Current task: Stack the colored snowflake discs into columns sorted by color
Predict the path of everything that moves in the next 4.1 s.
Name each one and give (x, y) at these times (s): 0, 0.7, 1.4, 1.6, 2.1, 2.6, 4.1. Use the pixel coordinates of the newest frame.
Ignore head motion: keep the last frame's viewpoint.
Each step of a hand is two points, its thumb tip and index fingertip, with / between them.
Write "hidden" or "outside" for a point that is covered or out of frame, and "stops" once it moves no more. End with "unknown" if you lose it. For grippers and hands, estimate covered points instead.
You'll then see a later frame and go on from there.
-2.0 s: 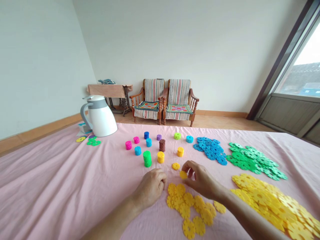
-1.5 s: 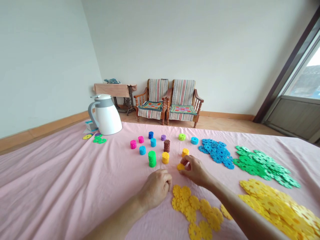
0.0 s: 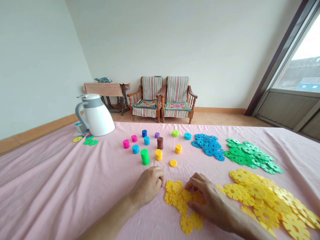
yellow snowflake disc: (197, 197) (173, 162) (173, 163) (173, 163) (173, 163) (173, 163) hidden
yellow snowflake disc: hidden hidden hidden hidden (219, 188) (217, 187) (173, 162)
right hand: (196, 204)/(189, 195) (176, 165)/(175, 162) (205, 195)/(197, 189) (216, 204)/(207, 191) (224, 195)/(217, 187) (221, 191)/(220, 188) (177, 165)/(176, 162)

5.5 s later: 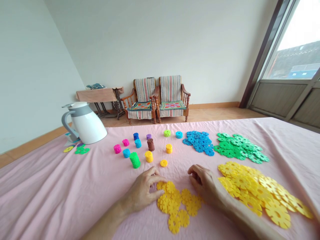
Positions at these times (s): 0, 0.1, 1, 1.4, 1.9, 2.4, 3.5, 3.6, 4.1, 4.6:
yellow snowflake disc: (161, 186) (161, 186) (162, 181) (162, 162) (163, 162) (164, 161) hidden hidden hidden hidden
yellow snowflake disc: (170, 187) (170, 187) (170, 187) (170, 187) (170, 187) (170, 187) (163, 162) stops
left hand: (163, 192)/(170, 183) (161, 192)/(168, 184) (161, 187)/(164, 180) (161, 167)/(162, 163) (164, 166)/(165, 162) (170, 192)/(173, 180) (163, 165)/(164, 161) (163, 165)/(164, 161) (159, 188)/(161, 179) (157, 188)/(160, 184)

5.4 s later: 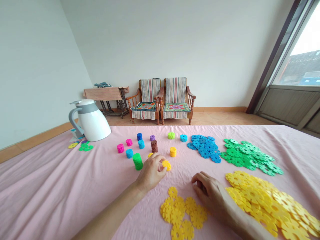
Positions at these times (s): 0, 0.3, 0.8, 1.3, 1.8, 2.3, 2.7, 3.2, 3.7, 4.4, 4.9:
yellow snowflake disc: (173, 192) (173, 192) (173, 192) (166, 164) (167, 164) (167, 165) (167, 165) (167, 165) (167, 165) hidden hidden
yellow snowflake disc: hidden hidden hidden hidden hidden (168, 207) (169, 208) (169, 208) (169, 190) (167, 164) (167, 165)
left hand: (163, 168)/(166, 163) (165, 168)/(167, 163) (169, 197)/(180, 192) (163, 168)/(165, 166) (165, 168)/(166, 165) (163, 227)/(168, 206) (167, 224)/(173, 211) (166, 227)/(174, 212) (164, 196)/(170, 186) (166, 168)/(166, 162) (165, 171)/(162, 169)

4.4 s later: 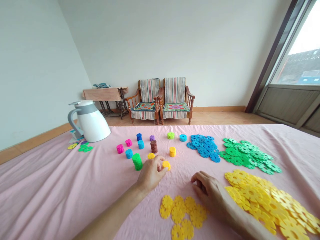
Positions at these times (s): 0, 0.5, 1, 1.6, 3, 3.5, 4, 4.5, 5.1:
yellow snowflake disc: (165, 211) (165, 211) (165, 211) (165, 211) (165, 211) (165, 211) (165, 209) (164, 170) (166, 164)
left hand: (166, 168)/(166, 162) (165, 171)/(162, 169) (164, 170)/(163, 173) (163, 171)/(163, 174) (167, 168)/(166, 164) (169, 167)/(169, 163) (161, 218)/(166, 209) (161, 176)/(163, 170) (166, 167)/(166, 163)
right hand: (197, 186)/(193, 188) (197, 185)/(192, 186) (178, 172)/(169, 163) (176, 171)/(167, 166) (198, 179)/(192, 178) stops

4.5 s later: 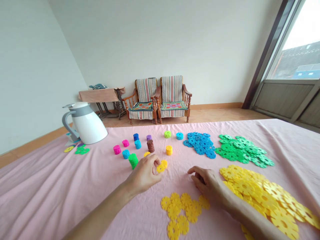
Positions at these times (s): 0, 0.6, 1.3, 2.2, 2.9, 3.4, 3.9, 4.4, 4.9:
yellow snowflake disc: (161, 169) (163, 162) (163, 163) (162, 163) (162, 162) hidden hidden hidden hidden
yellow snowflake disc: (166, 203) (166, 203) (166, 203) (166, 203) (166, 201) (162, 162) (163, 162) (163, 161) hidden
yellow snowflake disc: (175, 199) (175, 199) (175, 199) (175, 199) (175, 199) (175, 199) (175, 199) (176, 198) (163, 164)
left hand: (157, 174)/(159, 169) (162, 166)/(162, 161) (156, 169)/(161, 169) (155, 169)/(160, 171) (162, 211)/(170, 203) (160, 164)/(161, 160) (163, 164)/(164, 160) (170, 204)/(185, 199) (159, 171)/(165, 167)
right hand: (194, 177)/(189, 177) (194, 177)/(188, 177) (176, 173)/(169, 171) (175, 170)/(169, 169) (197, 171)/(193, 173) (198, 172)/(194, 173) stops

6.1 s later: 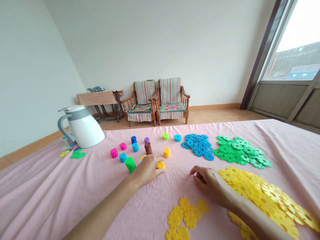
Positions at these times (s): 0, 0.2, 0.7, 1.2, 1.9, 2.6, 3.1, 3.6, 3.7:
yellow snowflake disc: (178, 212) (178, 212) (178, 212) (178, 209) (160, 163) (161, 165) (161, 165) hidden hidden
yellow snowflake disc: (174, 219) (174, 219) (174, 219) (174, 219) (174, 219) (173, 220) (170, 206) (160, 164) (161, 164)
left hand: (164, 170)/(166, 164) (163, 169)/(165, 167) (177, 194)/(180, 184) (182, 214)/(188, 206) (159, 167)/(161, 163) (166, 231)/(180, 224) (164, 212)/(173, 208) (158, 167)/(162, 164) (159, 168)/(162, 164)

